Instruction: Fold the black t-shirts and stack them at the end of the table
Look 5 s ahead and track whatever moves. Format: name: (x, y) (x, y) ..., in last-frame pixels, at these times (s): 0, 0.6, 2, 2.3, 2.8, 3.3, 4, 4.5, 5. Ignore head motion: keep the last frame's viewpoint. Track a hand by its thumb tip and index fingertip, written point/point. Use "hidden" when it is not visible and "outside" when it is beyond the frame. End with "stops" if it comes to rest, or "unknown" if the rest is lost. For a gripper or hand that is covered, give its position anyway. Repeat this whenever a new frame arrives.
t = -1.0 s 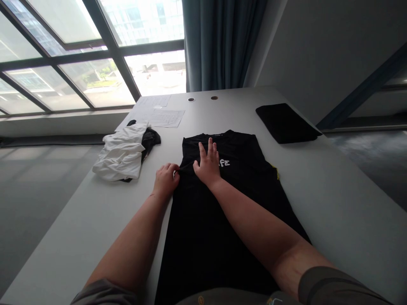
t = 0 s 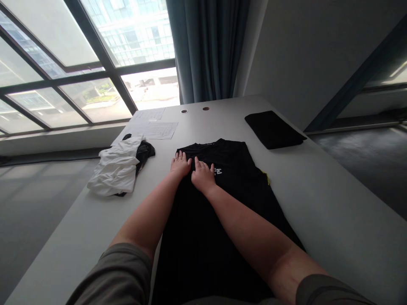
black sleeveless t-shirt with white and yellow print: (215, 216) (216, 208) (216, 208) (216, 208) (216, 208) (216, 208) (217, 205) (215, 205) (218, 209)
left hand: (190, 159)/(186, 153) (183, 153)/(177, 149) (202, 148)/(197, 141) (198, 149)/(196, 141) (198, 145)/(193, 138) (195, 139)/(192, 135) (190, 135)/(189, 136) (188, 135)/(187, 136) (184, 168)/(182, 159)
right hand: (194, 171)/(195, 157) (191, 174)/(194, 162) (224, 149)/(224, 141) (223, 148)/(224, 139) (223, 146)/(225, 137) (223, 142)/(225, 134) unknown

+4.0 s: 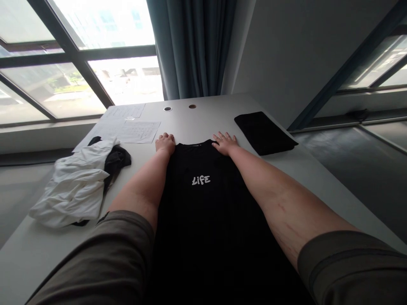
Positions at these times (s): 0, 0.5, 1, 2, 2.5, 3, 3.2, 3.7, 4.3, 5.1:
left hand: (174, 138)/(173, 139) (172, 138)/(171, 139) (166, 181)/(164, 169) (164, 179)/(163, 166) (152, 195)/(149, 182) (150, 239)/(152, 216) (145, 259)/(150, 232) (148, 287)/(154, 256) (141, 294)/(147, 264) outside/(137, 279)

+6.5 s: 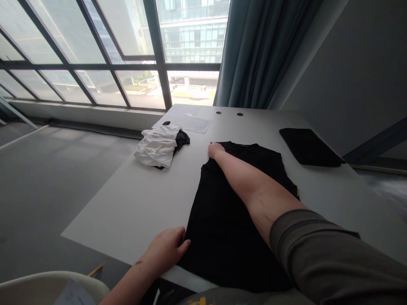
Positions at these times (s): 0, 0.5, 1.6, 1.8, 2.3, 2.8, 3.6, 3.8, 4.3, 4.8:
black sleeveless t-shirt with white and yellow print: (234, 208) (236, 209) (247, 210) (246, 209) (251, 209) stops
left hand: (187, 241)/(182, 246) (193, 243)/(186, 249) (248, 260)/(237, 258) (239, 220)/(239, 215) (239, 205)/(233, 188) (244, 212)/(236, 193) (242, 242)/(243, 218) (243, 242)/(240, 218) (331, 296)/(342, 290) (322, 290)/(324, 283)
right hand: (207, 152)/(208, 150) (213, 145)/(213, 145) (236, 153)/(236, 151) (234, 153)/(236, 149) (219, 155)/(224, 148) (220, 150)/(224, 143) (285, 166)/(283, 159) (312, 185)/(309, 177) (306, 185)/(306, 176) (290, 170)/(284, 162)

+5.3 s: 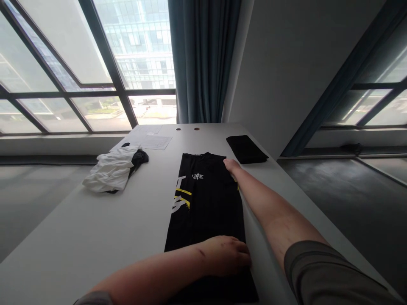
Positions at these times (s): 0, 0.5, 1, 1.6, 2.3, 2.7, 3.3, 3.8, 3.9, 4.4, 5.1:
black sleeveless t-shirt with white and yellow print: (209, 213) (200, 212) (199, 213) (202, 217) (197, 214) (197, 214) (197, 214) (197, 214) (197, 213) (196, 201) (194, 203)
left hand: (243, 270)/(248, 267) (222, 275)/(229, 273) (196, 280)/(200, 279) (197, 201)/(198, 191) (195, 183)/(192, 184) (195, 181)/(195, 183) (193, 194)/(197, 187) (190, 235)/(192, 216) (191, 232)/(193, 213) (188, 211)/(189, 198) (166, 272)/(170, 265)
right hand: (224, 161)/(220, 163) (211, 153)/(208, 152) (197, 167)/(200, 160) (198, 164)/(199, 158) (199, 194)/(197, 181) (204, 192)/(197, 184) (202, 198)/(198, 187) (202, 233)/(199, 214) (202, 231)/(199, 213) (201, 216)/(199, 201) (214, 270)/(213, 264)

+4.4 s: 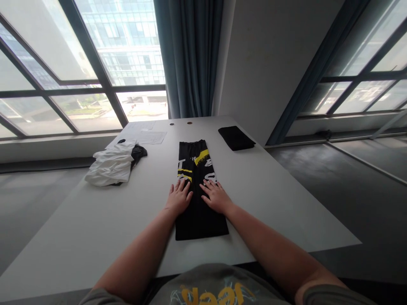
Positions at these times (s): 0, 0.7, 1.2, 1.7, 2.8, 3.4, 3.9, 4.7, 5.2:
left hand: (191, 193)/(190, 183) (179, 241)/(182, 235) (176, 239)/(181, 238) (190, 241)/(196, 234) (180, 232)/(193, 223) (173, 223)/(184, 216) (180, 225)/(185, 217) (180, 183)/(178, 189) (180, 183)/(179, 181)
right hand: (203, 196)/(200, 184) (219, 233)/(218, 229) (229, 233)/(226, 235) (218, 240)/(207, 231) (219, 228)/(206, 226) (223, 226)/(213, 221) (223, 224)/(221, 227) (213, 183)/(215, 182) (219, 180)/(220, 180)

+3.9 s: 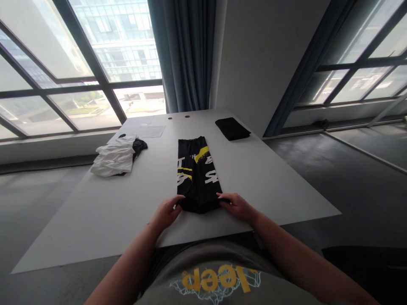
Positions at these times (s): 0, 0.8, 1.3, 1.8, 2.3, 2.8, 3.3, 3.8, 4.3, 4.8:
left hand: (180, 205)/(185, 199) (179, 172)/(178, 177) (179, 171)/(178, 169) (194, 180)/(192, 171) (192, 183)/(191, 172) (188, 182)/(190, 173) (184, 155)/(183, 151) (186, 146)/(185, 143) (183, 144)/(183, 138) (181, 151)/(183, 148)
right hand: (218, 202)/(217, 205) (211, 170)/(212, 169) (215, 167)/(216, 167) (200, 181)/(205, 170) (201, 183)/(206, 172) (208, 181)/(205, 173) (205, 155)/(204, 151) (203, 144)/(202, 142) (206, 142)/(204, 136) (209, 148)/(206, 144)

